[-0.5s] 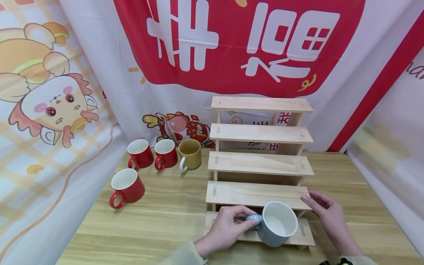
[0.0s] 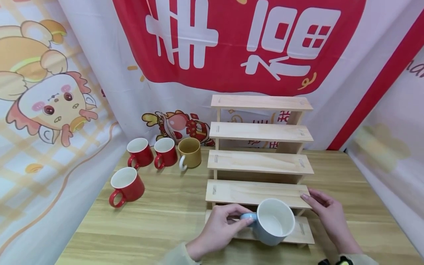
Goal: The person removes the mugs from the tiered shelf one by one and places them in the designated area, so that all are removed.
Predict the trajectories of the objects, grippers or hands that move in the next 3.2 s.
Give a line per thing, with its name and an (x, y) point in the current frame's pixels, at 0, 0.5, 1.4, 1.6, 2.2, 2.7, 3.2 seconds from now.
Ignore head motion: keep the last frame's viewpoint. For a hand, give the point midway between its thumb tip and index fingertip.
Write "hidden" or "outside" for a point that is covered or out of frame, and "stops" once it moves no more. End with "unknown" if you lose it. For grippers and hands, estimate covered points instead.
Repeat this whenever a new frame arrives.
light blue mug: (273, 222) (243, 201) (165, 175) (157, 178) (151, 181) (151, 183) (148, 180)
left hand: (249, 217) (219, 202) (145, 184) (140, 185) (138, 189) (141, 191) (179, 182)

